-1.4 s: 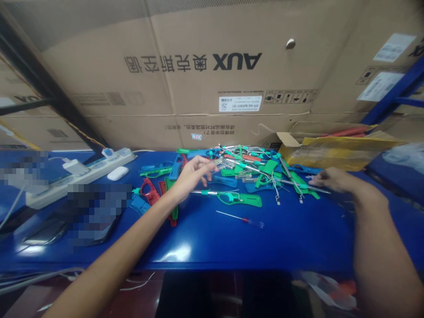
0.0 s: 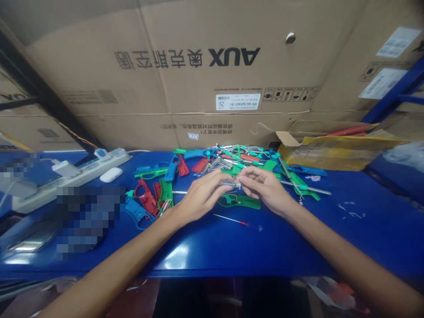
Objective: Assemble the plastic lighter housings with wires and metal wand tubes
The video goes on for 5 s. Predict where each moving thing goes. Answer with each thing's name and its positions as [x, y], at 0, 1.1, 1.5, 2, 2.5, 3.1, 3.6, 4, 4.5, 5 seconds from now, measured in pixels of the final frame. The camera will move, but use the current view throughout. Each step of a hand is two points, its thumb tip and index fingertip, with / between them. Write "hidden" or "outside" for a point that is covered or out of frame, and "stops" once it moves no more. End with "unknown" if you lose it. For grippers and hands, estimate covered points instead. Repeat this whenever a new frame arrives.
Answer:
left hand: [230, 188]/[235, 182] [227, 186]/[230, 185] [228, 185]/[229, 184] [225, 184]/[225, 195] [232, 190]/[233, 191] [228, 192]/[227, 195] [228, 190]/[229, 191] stops
right hand: [239, 178]/[239, 180] [240, 185]/[239, 188] [240, 185]/[239, 187] [237, 189]/[228, 182] [238, 189]/[236, 185] [239, 209]/[239, 206] [239, 194]/[238, 190] [237, 195]/[236, 192] stops

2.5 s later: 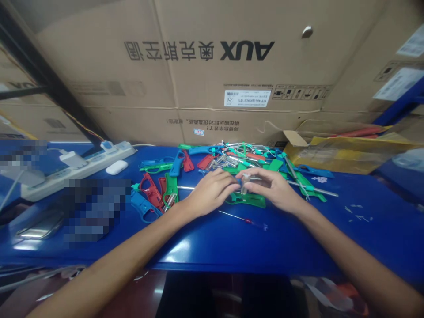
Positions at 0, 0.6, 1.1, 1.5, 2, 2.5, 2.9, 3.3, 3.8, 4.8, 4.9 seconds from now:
right hand: [246, 186]/[243, 182] [246, 207]/[245, 203] [245, 192]/[244, 188] [242, 192]/[241, 189] [242, 193]/[241, 189] [242, 193]/[240, 189] [242, 193]/[240, 189] [241, 194]/[239, 190] [240, 195]/[239, 191] stops

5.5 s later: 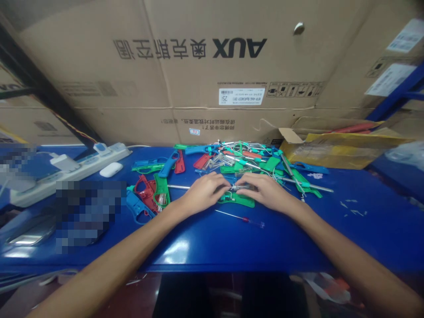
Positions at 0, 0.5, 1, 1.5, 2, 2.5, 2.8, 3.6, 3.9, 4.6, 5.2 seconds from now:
metal wand tube with wires: [185, 187] [186, 187] [185, 188] [186, 188] [185, 187] [173, 186] stops
left hand: [230, 189]/[231, 190] [230, 188]/[231, 191] [230, 187]/[231, 190] [230, 187]/[232, 191] [230, 188]/[232, 191] [220, 209]/[225, 193] [224, 205]/[227, 195] stops

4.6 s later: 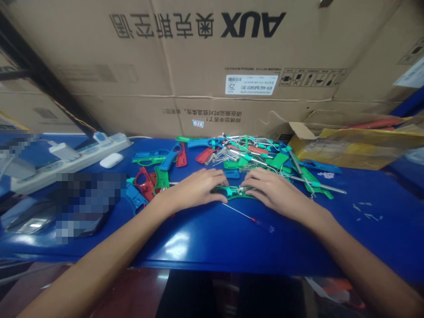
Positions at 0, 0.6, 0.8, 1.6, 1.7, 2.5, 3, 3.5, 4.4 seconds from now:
metal wand tube with wires: [176, 184] [176, 183] [175, 183] [176, 182] [176, 182] [198, 182] [211, 182] [211, 183] [214, 184]
left hand: [230, 203]/[228, 190] [229, 204]/[228, 190] [229, 204]/[228, 190] [229, 203]/[228, 190] [229, 203]/[228, 190] [225, 195]/[227, 186] [214, 181]/[218, 183] [214, 182]/[221, 184] [215, 185]/[219, 188]

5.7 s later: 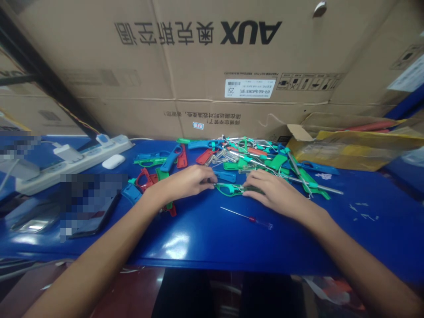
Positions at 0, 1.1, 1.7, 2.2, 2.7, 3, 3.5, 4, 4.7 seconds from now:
right hand: [244, 192]/[243, 191] [244, 193]/[244, 191] [229, 204]/[222, 185] [225, 207]/[218, 188] [226, 206]/[217, 188] [226, 206]/[217, 188] [229, 197]/[220, 183] [224, 191]/[221, 191] [224, 189]/[223, 193]

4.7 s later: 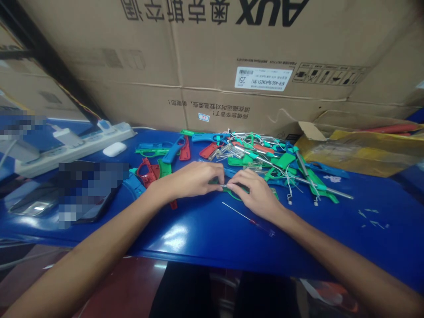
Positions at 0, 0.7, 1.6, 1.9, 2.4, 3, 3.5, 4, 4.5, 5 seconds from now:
green plastic lighter housing half: [238, 193] [240, 195] [243, 194] [242, 192] [244, 192] [244, 191] [244, 191] [245, 190] stops
left hand: [224, 188]/[222, 187] [225, 190]/[224, 189] [224, 190]/[222, 189] [222, 186]/[220, 187] [225, 187]/[223, 184] [226, 187]/[229, 188] [225, 187]/[227, 189] [225, 188]/[226, 189] [224, 191]/[231, 179] [233, 195]/[237, 187]
right hand: [228, 185]/[226, 189] [229, 186]/[227, 184] [241, 201]/[235, 191] [239, 199]/[232, 186] [239, 197]/[233, 189] [240, 198]/[243, 193] [241, 197]/[239, 192] [247, 200]/[238, 189] [261, 182]/[253, 169] [315, 173]/[316, 176]

